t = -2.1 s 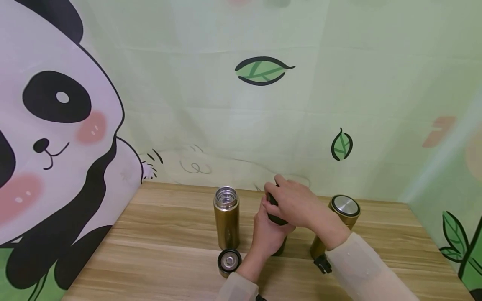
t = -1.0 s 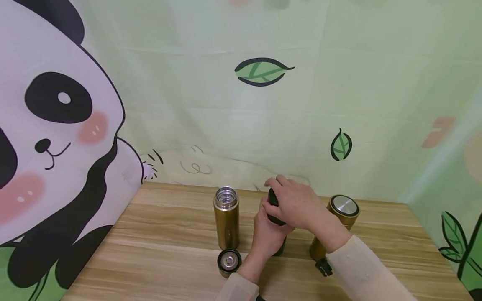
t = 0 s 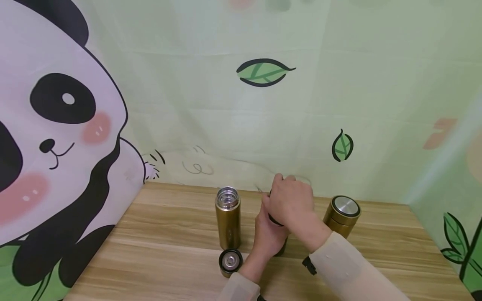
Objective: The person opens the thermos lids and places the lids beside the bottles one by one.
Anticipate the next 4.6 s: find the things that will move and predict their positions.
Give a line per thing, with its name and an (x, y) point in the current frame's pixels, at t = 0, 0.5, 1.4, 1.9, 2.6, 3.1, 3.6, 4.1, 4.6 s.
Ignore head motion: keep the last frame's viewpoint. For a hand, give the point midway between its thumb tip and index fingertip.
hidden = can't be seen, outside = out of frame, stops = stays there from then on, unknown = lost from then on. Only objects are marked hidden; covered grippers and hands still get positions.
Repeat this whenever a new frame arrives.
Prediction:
right hand: (267, 190) (266, 191) (265, 188) (264, 188) (264, 191) (264, 193) (264, 196) stops

